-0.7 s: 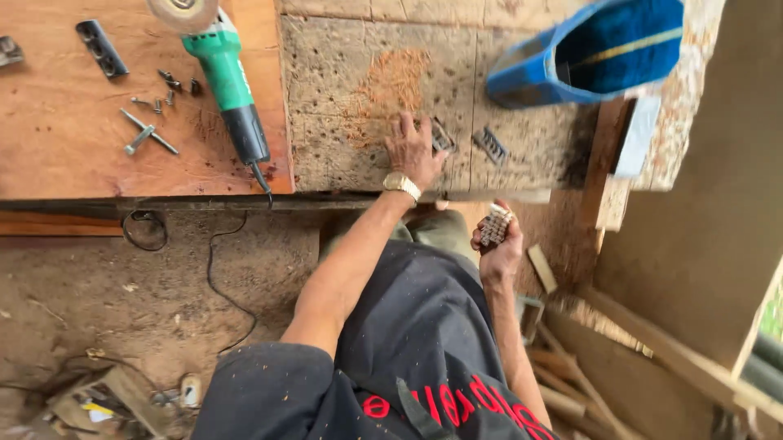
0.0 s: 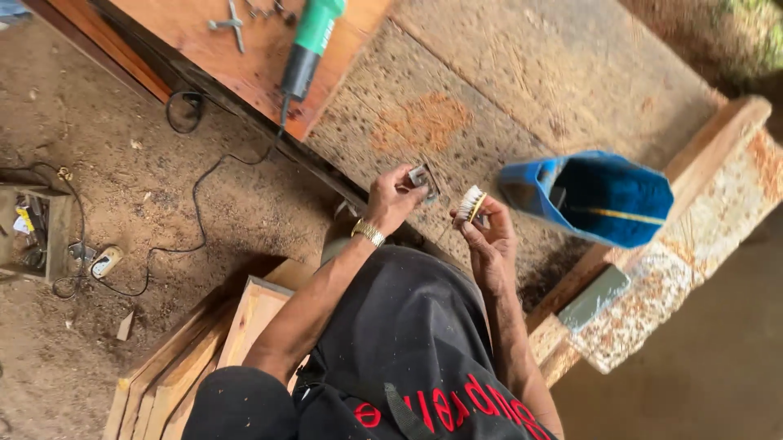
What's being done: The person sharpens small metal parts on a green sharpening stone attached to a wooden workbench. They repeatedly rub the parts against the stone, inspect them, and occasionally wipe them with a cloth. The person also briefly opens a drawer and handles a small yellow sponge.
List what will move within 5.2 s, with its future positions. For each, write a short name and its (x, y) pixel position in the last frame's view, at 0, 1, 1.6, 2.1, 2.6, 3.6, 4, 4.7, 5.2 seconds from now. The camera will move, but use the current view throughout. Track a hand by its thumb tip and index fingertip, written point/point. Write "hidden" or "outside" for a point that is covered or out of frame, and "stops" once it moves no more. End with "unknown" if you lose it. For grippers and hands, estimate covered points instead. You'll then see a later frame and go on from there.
small yellow brush with white bristles: (470, 205) (423, 166) (411, 132) (510, 261) (520, 265) (503, 248) (459, 168) (466, 197) (471, 183)
small slotted metal blade plate: (423, 181) (378, 140) (373, 144) (426, 195) (421, 201) stops
small slotted metal blade plate: (480, 228) (480, 228) (480, 228) (480, 228) (477, 236) (473, 195) (457, 190) (417, 176) (404, 181)
left hand: (426, 189)/(419, 165) (380, 144)/(379, 126) (373, 152)/(369, 133) (423, 196)/(428, 179) (479, 263)/(482, 210) (476, 190)/(472, 191) (446, 189)/(447, 168) (413, 183)/(415, 170) (402, 193)/(404, 188)
right hand: (468, 223)/(476, 196) (416, 186)/(422, 156) (412, 149)/(430, 117) (499, 270)/(523, 263) (507, 272)/(529, 267) (493, 262)/(516, 246) (452, 191)/(470, 165) (459, 215)/(471, 192) (465, 208)/(466, 188)

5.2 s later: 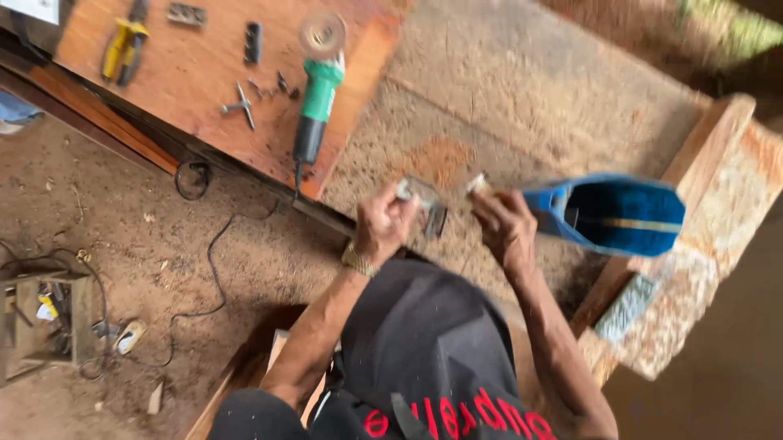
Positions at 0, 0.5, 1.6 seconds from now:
small yellow brush with white bristles: (480, 189) (479, 206) (488, 189)
small slotted metal blade plate: (417, 193) (389, 195) (332, 198)
left hand: (416, 203)/(418, 199) (389, 197)/(388, 187) (336, 199)/(333, 192)
right hand: (476, 213)/(475, 193) (476, 222)/(477, 202) (432, 234)/(438, 192)

